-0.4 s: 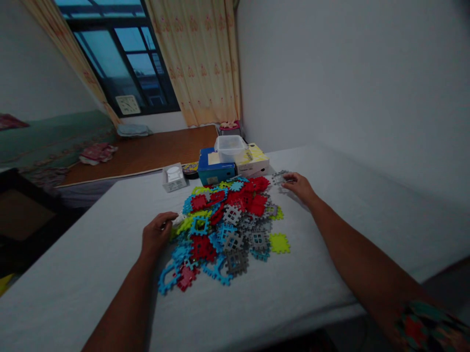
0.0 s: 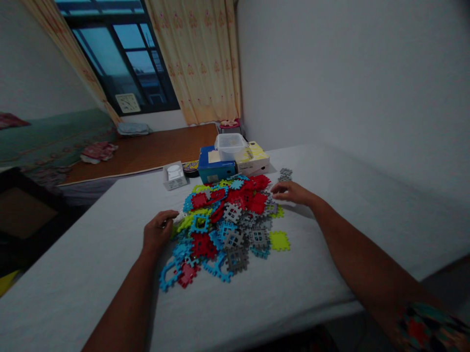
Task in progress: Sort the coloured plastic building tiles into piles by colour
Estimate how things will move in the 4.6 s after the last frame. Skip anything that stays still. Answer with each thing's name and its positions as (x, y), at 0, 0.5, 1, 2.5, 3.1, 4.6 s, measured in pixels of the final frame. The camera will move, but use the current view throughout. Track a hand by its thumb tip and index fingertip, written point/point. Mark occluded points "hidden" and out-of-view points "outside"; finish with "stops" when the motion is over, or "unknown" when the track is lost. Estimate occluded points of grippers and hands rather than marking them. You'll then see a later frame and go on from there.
grey square tile: (270, 207) (268, 199) (286, 183) (285, 181) (285, 181) hidden
red square tile: hidden hidden hidden (261, 199) (260, 198) (316, 170)
left hand: (171, 221)/(178, 217) (172, 222)/(178, 217) (172, 221)/(178, 217) (182, 218)/(182, 216) stops
right hand: (275, 197)/(273, 192) (277, 204)/(273, 197) (288, 180)/(290, 180) (297, 178)/(296, 172) (262, 205)/(258, 193) (317, 173)/(311, 169)

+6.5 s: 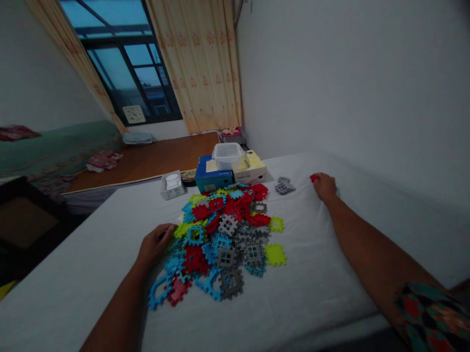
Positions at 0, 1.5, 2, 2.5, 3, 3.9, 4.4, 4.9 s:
red square tile: hidden hidden hidden hidden hidden (248, 212) (311, 179) hidden
right hand: (315, 181)/(311, 176) (311, 177)/(316, 173) (255, 200)/(250, 188) (249, 202)/(245, 200) (246, 215)/(244, 205) (248, 219)/(248, 213) (315, 176)/(316, 177) (257, 201)/(256, 193)

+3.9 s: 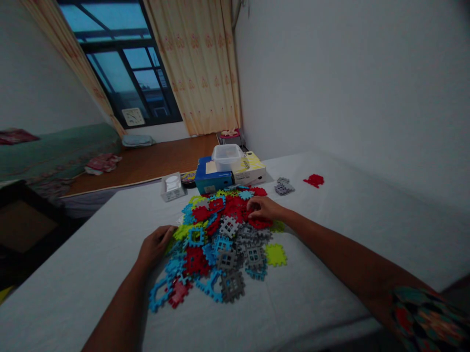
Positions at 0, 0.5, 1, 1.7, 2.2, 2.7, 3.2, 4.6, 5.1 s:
red square tile: (248, 212) (311, 179) hidden hidden hidden hidden hidden hidden hidden
red toothed tile: hidden hidden hidden hidden hidden (222, 206) (314, 171) hidden hidden
grey toothed tile: hidden hidden hidden hidden hidden hidden hidden (243, 207) (280, 183)
left hand: (175, 229)/(176, 231) (175, 230)/(176, 231) (174, 230)/(176, 232) (182, 230)/(185, 228) (191, 239)/(188, 224) (191, 237)/(183, 215) (184, 230)/(179, 217) (180, 229)/(179, 219) (180, 229)/(179, 220)
right hand: (249, 219)/(248, 213) (315, 176)/(315, 177) (258, 201)/(256, 193) (262, 200)/(257, 198) (255, 199)/(250, 195) (230, 211)/(226, 204) (320, 172)/(320, 168) (247, 210)/(245, 207) (284, 178)/(282, 175)

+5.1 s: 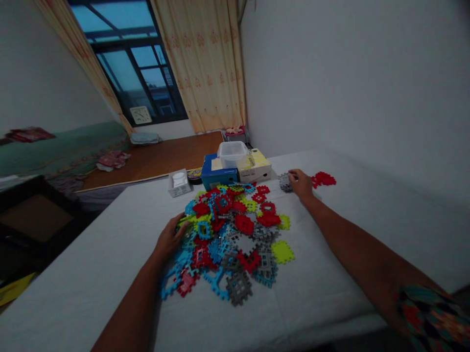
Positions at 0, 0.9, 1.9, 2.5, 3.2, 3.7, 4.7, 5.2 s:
red open-frame tile: (258, 198) (258, 198) (258, 198) (258, 198) (258, 198) (258, 198) (260, 199) (267, 192)
right hand: (289, 175)/(288, 172) (269, 207)/(268, 205) (330, 176)/(329, 173) (316, 179)/(314, 173) (271, 194)/(269, 192) unknown

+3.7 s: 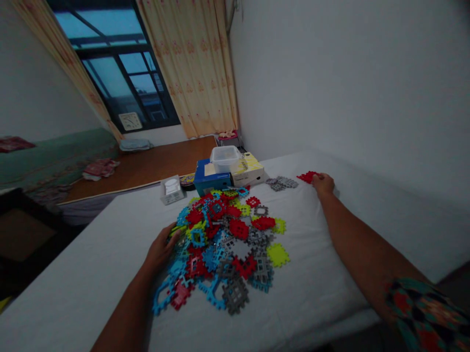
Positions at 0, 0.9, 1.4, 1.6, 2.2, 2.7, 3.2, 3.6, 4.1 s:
red open-frame tile: (253, 201) (255, 203) (261, 195) (296, 174) hidden hidden hidden hidden hidden
solid red square tile: (264, 223) (264, 223) (264, 223) (264, 223) (264, 223) (260, 217) (287, 181) (304, 179) (313, 173)

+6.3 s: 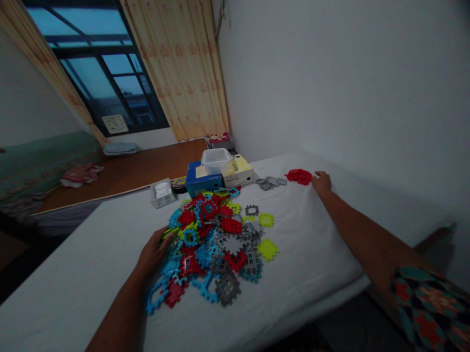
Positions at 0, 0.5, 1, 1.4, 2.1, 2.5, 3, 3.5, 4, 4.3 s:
grey open-frame tile: (252, 210) (253, 209) (274, 182) hidden hidden hidden hidden hidden hidden hidden
lime green square tile: (266, 220) (266, 220) (266, 220) (267, 219) (319, 190) (325, 193) stops
right hand: (306, 176)/(305, 174) (252, 216)/(250, 205) unknown

